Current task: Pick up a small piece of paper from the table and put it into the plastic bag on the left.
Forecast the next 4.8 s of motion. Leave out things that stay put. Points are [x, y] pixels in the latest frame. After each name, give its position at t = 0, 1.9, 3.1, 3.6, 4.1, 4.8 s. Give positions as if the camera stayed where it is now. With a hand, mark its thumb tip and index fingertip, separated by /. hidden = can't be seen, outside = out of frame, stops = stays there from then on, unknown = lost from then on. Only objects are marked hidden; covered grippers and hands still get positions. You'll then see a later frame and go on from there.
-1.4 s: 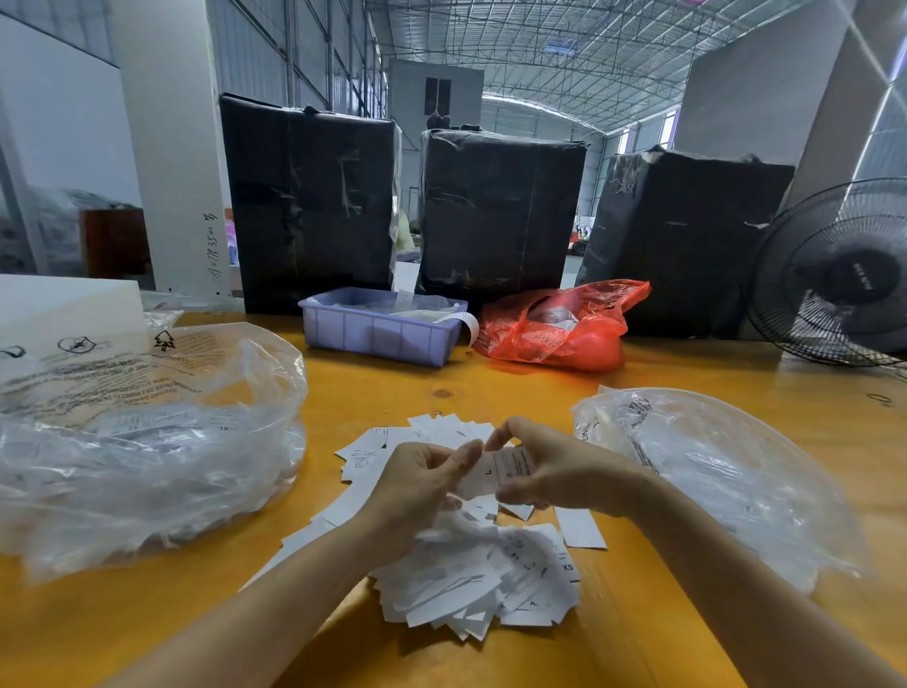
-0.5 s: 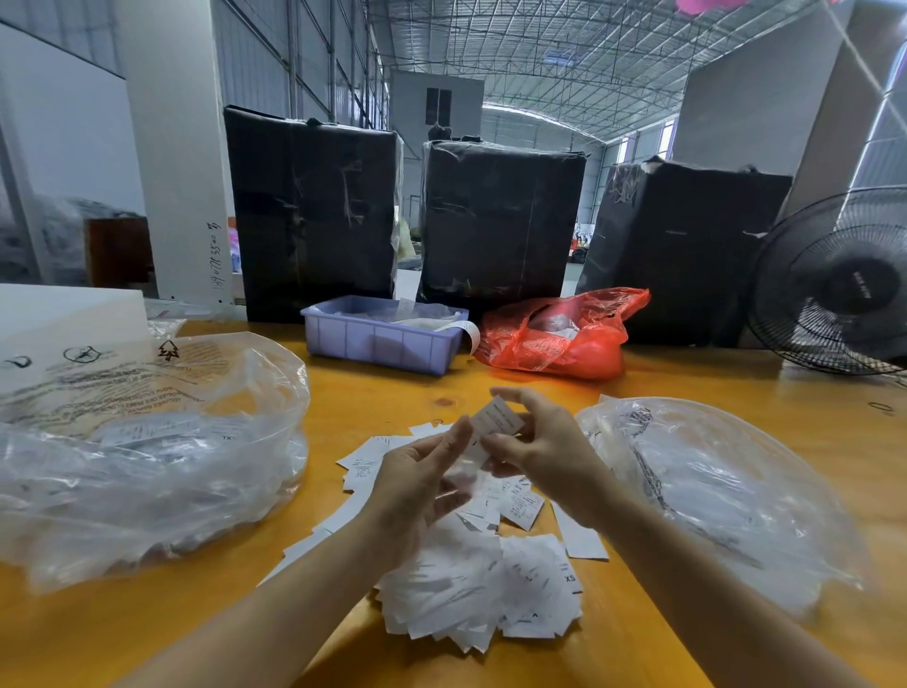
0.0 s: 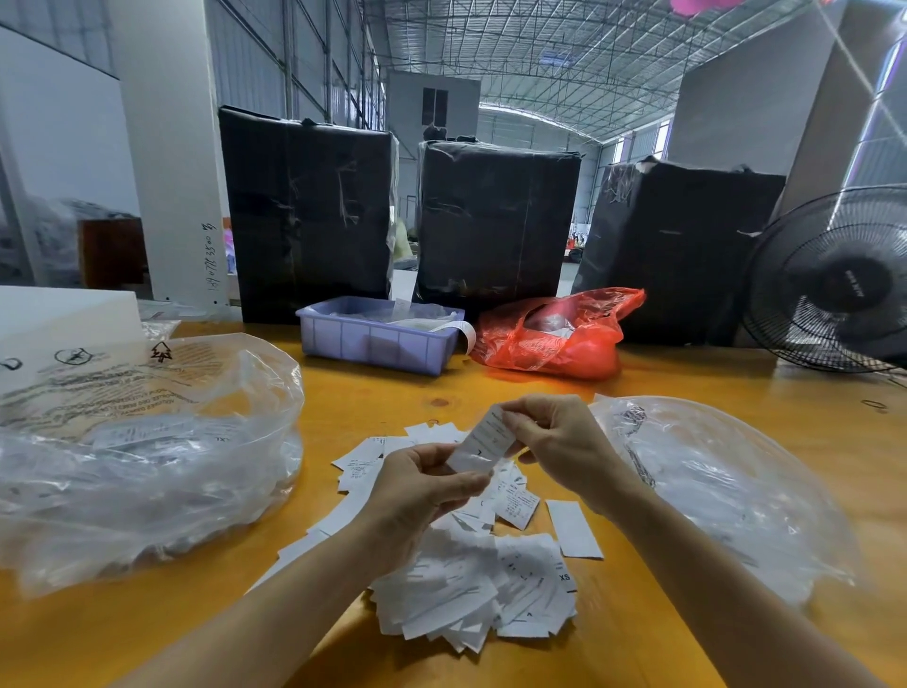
small clear plastic sleeve: hidden hidden [557, 360] [480, 434] [486, 427] [427, 404]
left hand: [490, 488]/[479, 456] [206, 360]/[177, 338] [525, 454]/[501, 405] [459, 416]/[469, 433] [463, 418]/[447, 432] [428, 395]/[418, 404]
right hand: [503, 409]/[488, 419] [677, 480]/[680, 483] [600, 388]/[597, 417] [492, 426]/[488, 474] [532, 408]/[523, 405] [585, 391]/[571, 384]

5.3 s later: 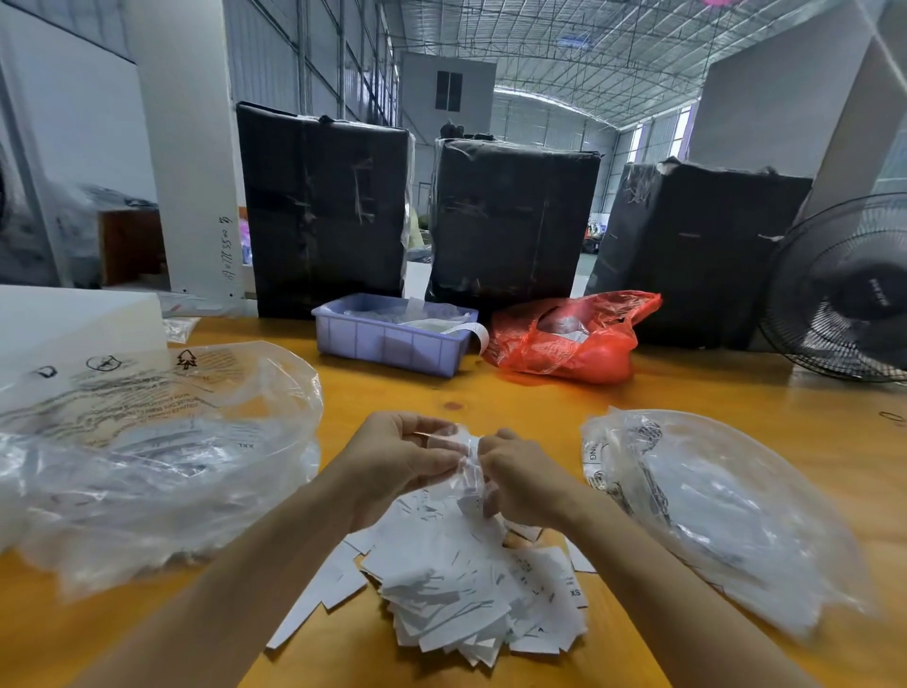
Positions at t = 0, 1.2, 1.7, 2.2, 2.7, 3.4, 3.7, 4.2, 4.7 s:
small clear plastic sleeve: [465, 457] [494, 450] [485, 506] [476, 467] [476, 466] [473, 488] [473, 500] [484, 484] [481, 481]
white printed paper label: hidden hidden hidden [520, 441] [517, 446] [504, 480] [502, 491] [527, 447] [523, 454]
left hand: [458, 463]/[461, 433] [516, 479]/[498, 442] [502, 482]/[491, 480] [501, 482]/[476, 455] [502, 483]/[478, 451] [483, 463]/[478, 461] [496, 473]/[495, 476] [495, 474]/[482, 457] [490, 471]/[481, 456]
right hand: [479, 507]/[481, 499] [491, 454]/[496, 457] [506, 464]/[503, 454] [512, 433]/[522, 430] [507, 433]/[518, 433] [497, 476]/[510, 471] [490, 489]/[499, 482] [514, 440]/[529, 439] [510, 445]/[524, 445]

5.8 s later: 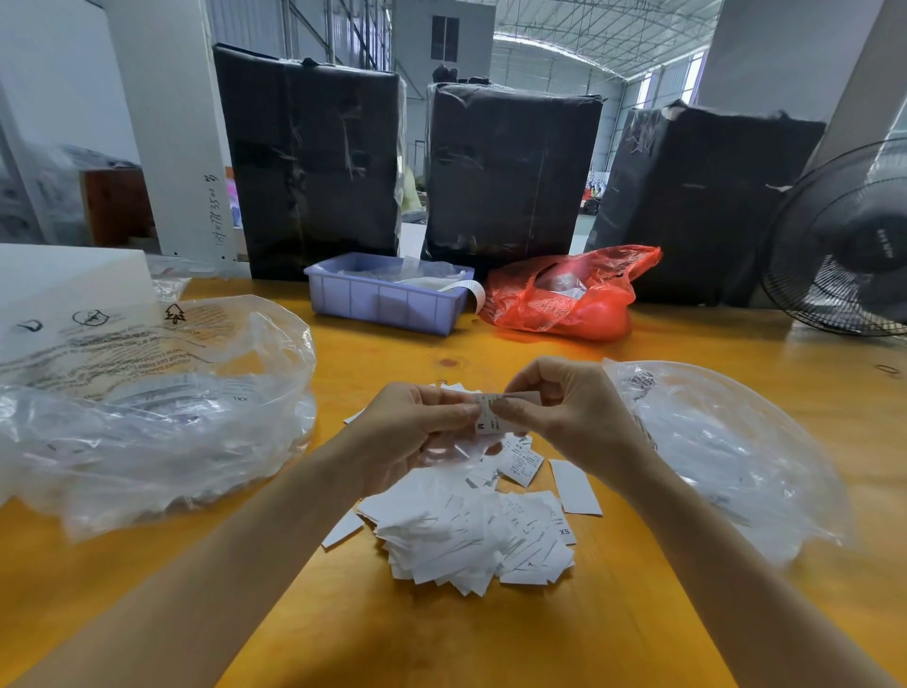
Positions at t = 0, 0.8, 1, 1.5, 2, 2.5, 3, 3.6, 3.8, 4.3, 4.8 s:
small clear plastic sleeve: [465, 443] [472, 419] [470, 419] [467, 418] [468, 420] [474, 412] [484, 407] [487, 392] [485, 387] [473, 396] [474, 418]
white printed paper label: [503, 413] [519, 389] [517, 395] [512, 402] [510, 402] [501, 427] [511, 407] [523, 412] [522, 404] [518, 383] [525, 382]
left hand: [482, 416]/[490, 412] [489, 445]/[475, 403] [488, 449]/[478, 405] [491, 449]/[481, 403] [496, 444]/[485, 404] [500, 442]/[465, 379] [481, 435]/[467, 397] [477, 404]/[461, 374] [487, 408]/[471, 372] [483, 401]/[486, 399] [489, 409]/[492, 404]
right hand: [491, 405]/[504, 403] [502, 401]/[504, 370] [499, 405]/[501, 380] [496, 412]/[497, 385] [495, 413]/[494, 386] [481, 422]/[477, 426] [495, 387]/[501, 407] [499, 391]/[502, 401] [497, 399]/[503, 408] [512, 374]/[508, 378] [503, 389]/[505, 361]

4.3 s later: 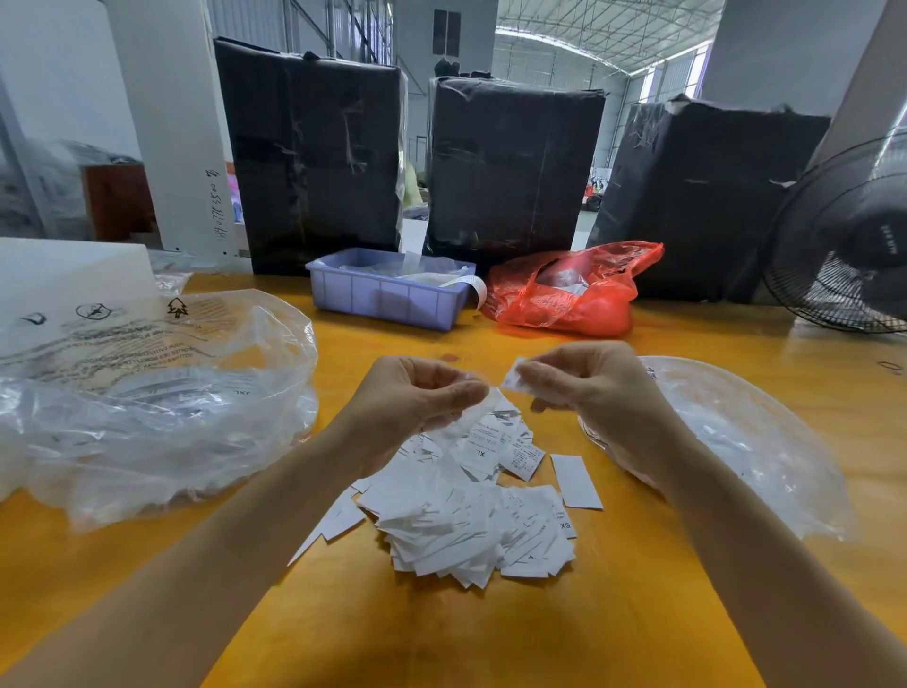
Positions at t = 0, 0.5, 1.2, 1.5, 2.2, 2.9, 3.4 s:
small clear plastic sleeve: [475, 390] [476, 412] [479, 424] [476, 428] [462, 442] [473, 456] [475, 458]
white printed paper label: [520, 377] [527, 376] [515, 409] [498, 436] [473, 423] [496, 426] [480, 450]
left hand: [485, 394]/[488, 393] [491, 403]/[494, 398] [486, 406]/[485, 395] [494, 407]/[480, 392] [472, 396]/[467, 402] [473, 416]/[483, 375] [459, 414]/[486, 350]
right hand: [514, 368]/[510, 372] [505, 383]/[507, 355] [495, 418]/[494, 396] [485, 446]/[488, 408] [482, 427]/[486, 403] [508, 435]/[503, 393] [489, 456]/[487, 407]

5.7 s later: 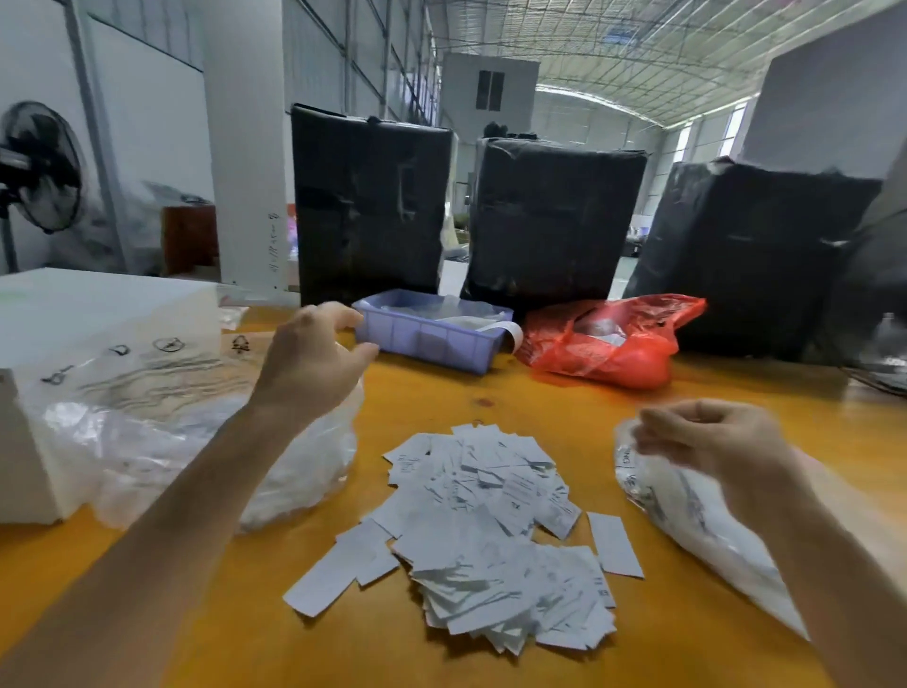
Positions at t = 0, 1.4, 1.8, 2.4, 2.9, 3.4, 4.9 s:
white printed paper label: [558, 516] [557, 524] [558, 520] [571, 447] [563, 453] [554, 487] [526, 479]
small clear plastic sleeve: hidden [493, 479] [490, 491] [507, 502] [519, 520] [519, 511] [521, 472]

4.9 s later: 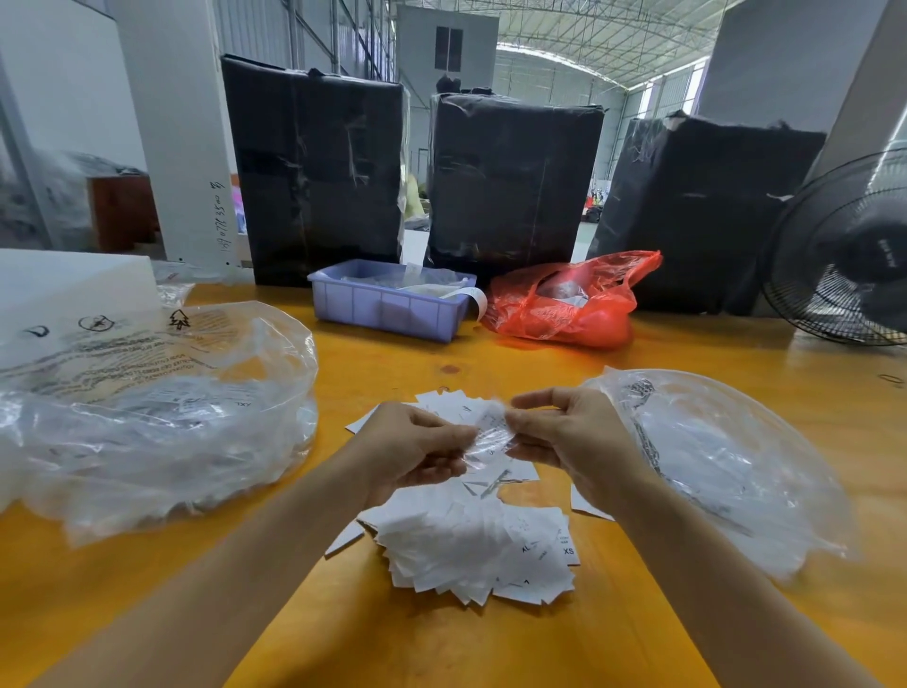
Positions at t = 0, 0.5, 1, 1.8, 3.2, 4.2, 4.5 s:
small clear plastic sleeve: hidden hidden hidden [495, 405] [467, 420] [442, 411] [443, 425]
white printed paper label: hidden hidden hidden hidden [502, 479] [493, 488] [477, 477]

